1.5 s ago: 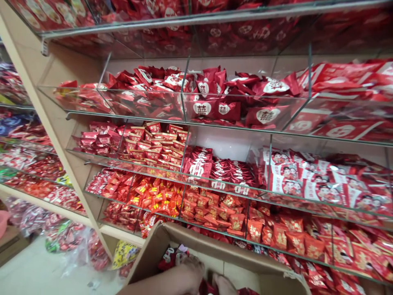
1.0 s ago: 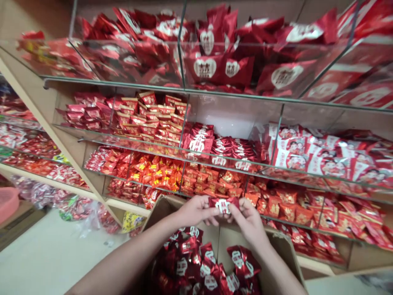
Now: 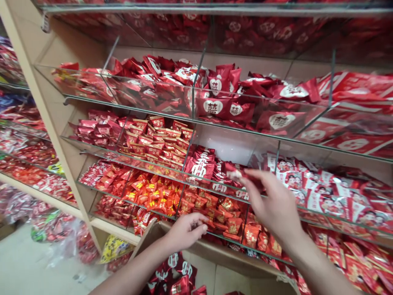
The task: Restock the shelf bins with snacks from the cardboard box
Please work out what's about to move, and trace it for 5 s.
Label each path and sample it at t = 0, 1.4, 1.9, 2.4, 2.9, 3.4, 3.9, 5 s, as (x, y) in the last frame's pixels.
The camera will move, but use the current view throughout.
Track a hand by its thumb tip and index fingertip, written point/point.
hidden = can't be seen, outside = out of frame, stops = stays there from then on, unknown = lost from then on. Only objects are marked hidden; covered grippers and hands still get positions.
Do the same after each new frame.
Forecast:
dark red snack packet with white heart: (234, 173) (224, 157) stops
dark red snack packet with white heart: hidden hidden hidden hidden (217, 237) (222, 237) (228, 240) (225, 238)
left hand: (205, 227)/(208, 224) (206, 238)/(208, 239) (206, 238)/(209, 239) (211, 238)/(215, 234) (215, 229)/(216, 231) (222, 243)/(220, 231) (224, 247)/(225, 228) (216, 233)/(217, 231)
right hand: (244, 182)/(242, 174) (199, 227)/(196, 224) unknown

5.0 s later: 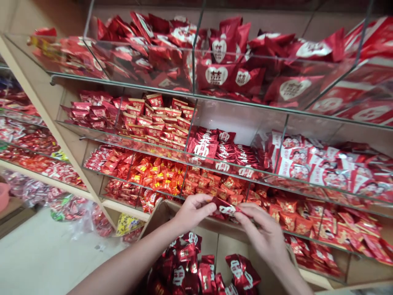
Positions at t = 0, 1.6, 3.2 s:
left hand: (217, 205)/(219, 204) (213, 215)/(217, 215) (212, 215)/(218, 216)
right hand: (240, 214)/(237, 212) (229, 138)/(234, 133) (227, 140)/(229, 138)

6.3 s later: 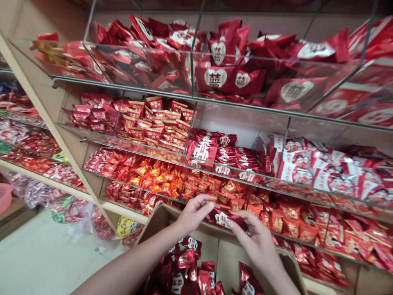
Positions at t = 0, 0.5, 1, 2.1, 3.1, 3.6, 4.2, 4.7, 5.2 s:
dark red snack packet with white heart: (223, 219) (240, 130) hidden (225, 142) stops
dark red snack packet with white heart: hidden hidden hidden hidden (218, 248) (231, 213) (233, 225) (240, 141) (238, 136)
left hand: (217, 203)/(217, 199) (217, 212)/(218, 206) (217, 219)/(221, 218) (217, 229)/(221, 232) (224, 254)/(232, 233) (228, 200)/(227, 191) (230, 231)/(231, 223) (221, 218)/(225, 215) (220, 226)/(224, 226)
right hand: (229, 221)/(230, 214) (233, 136)/(235, 132) (230, 136)/(222, 134) (215, 197)/(207, 191) (221, 254)/(217, 239) (235, 220)/(232, 221) (235, 234)/(235, 221) (237, 143)/(244, 144) (230, 143)/(235, 140)

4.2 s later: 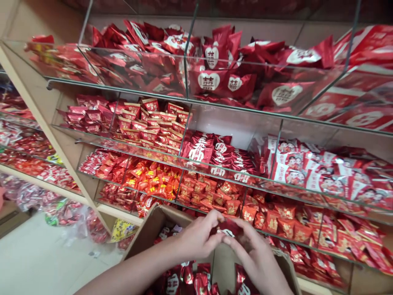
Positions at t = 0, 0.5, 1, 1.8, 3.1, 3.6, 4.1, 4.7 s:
dark red snack packet with white heart: (227, 230) (234, 146) (233, 141) (240, 137) (239, 146) stops
left hand: (224, 236)/(225, 228) (216, 223)/(220, 220) (215, 231)/(219, 231) (214, 235)/(220, 236) (213, 237)/(220, 238) (216, 236)/(222, 237) (218, 224)/(220, 223) (224, 219)/(225, 217)
right hand: (230, 239)/(230, 226) (232, 148)/(238, 149) (225, 148)/(231, 145) (249, 134)/(248, 132) (220, 216)/(223, 219) unknown

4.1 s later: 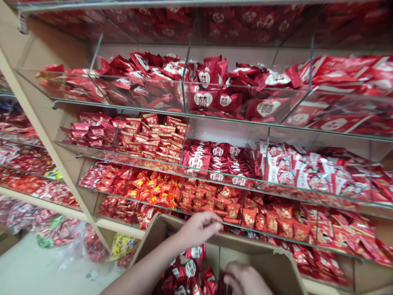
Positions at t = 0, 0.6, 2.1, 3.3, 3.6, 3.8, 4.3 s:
dark red snack packet with white heart: hidden (228, 224) (216, 223) (216, 224) (215, 216) (216, 217) (217, 221)
left hand: (221, 226)/(223, 225) (226, 219)/(227, 218) (219, 219)/(214, 205) (220, 221)/(217, 206) (217, 216)/(217, 204) (217, 212)/(218, 203) (221, 217)/(221, 216)

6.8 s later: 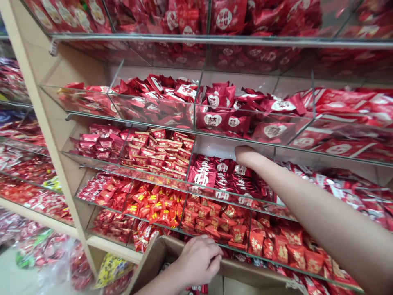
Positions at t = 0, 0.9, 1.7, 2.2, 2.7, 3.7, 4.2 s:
right hand: (230, 161)/(230, 156) (227, 167)/(221, 161) (237, 168)/(238, 165) outside (230, 198)/(223, 199) (222, 177)/(220, 168) unknown

